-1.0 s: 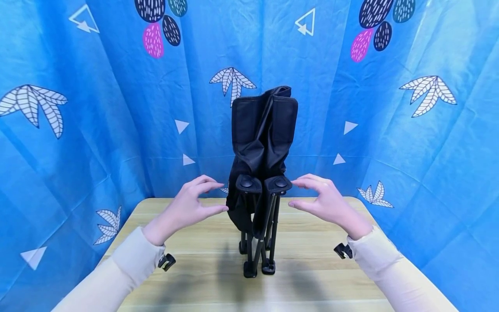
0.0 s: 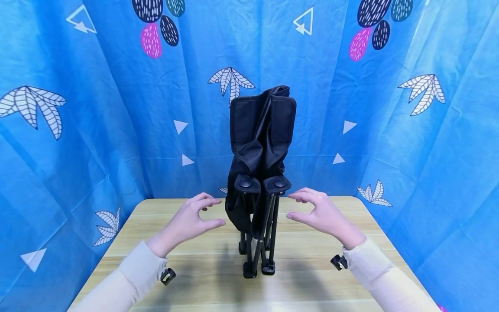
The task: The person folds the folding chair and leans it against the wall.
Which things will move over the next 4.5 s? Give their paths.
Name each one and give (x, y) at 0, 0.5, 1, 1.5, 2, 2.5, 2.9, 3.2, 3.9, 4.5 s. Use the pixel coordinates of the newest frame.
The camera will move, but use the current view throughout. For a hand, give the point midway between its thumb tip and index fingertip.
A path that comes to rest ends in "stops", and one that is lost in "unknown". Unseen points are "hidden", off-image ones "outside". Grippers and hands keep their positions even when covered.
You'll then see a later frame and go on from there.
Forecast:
left hand: (220, 213) (221, 223) (224, 232) (227, 240) (230, 246) (231, 251) (233, 253) (233, 255) (239, 259) (245, 263)
right hand: (285, 206) (283, 213) (283, 219) (282, 226) (281, 232) (281, 237) (281, 239) (280, 242) (278, 247) (271, 252)

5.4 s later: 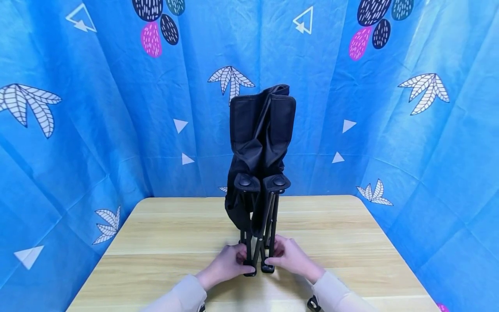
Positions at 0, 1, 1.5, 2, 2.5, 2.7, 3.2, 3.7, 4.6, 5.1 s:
black folding camp chair: (260, 172) (260, 172) (260, 172) (260, 172) (260, 172) (260, 172) (261, 169) (262, 165) (262, 160) (261, 157)
left hand: (248, 267) (244, 271) (244, 275) (244, 277) (245, 277) (245, 276) (246, 271) (247, 264) (247, 256) (248, 250)
right hand: (262, 258) (269, 264) (268, 269) (266, 273) (265, 274) (265, 273) (265, 268) (265, 260) (264, 252) (264, 247)

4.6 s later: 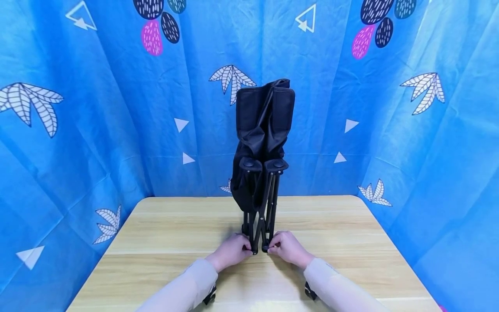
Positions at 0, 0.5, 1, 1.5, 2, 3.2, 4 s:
black folding camp chair: (263, 159) (262, 156) (261, 153) (260, 151) (260, 148) (259, 143) (258, 141)
left hand: (248, 255) (249, 250) (249, 243) (248, 239) (247, 235) (247, 225) (246, 222)
right hand: (265, 251) (265, 246) (265, 241) (264, 237) (263, 232) (261, 223) (260, 220)

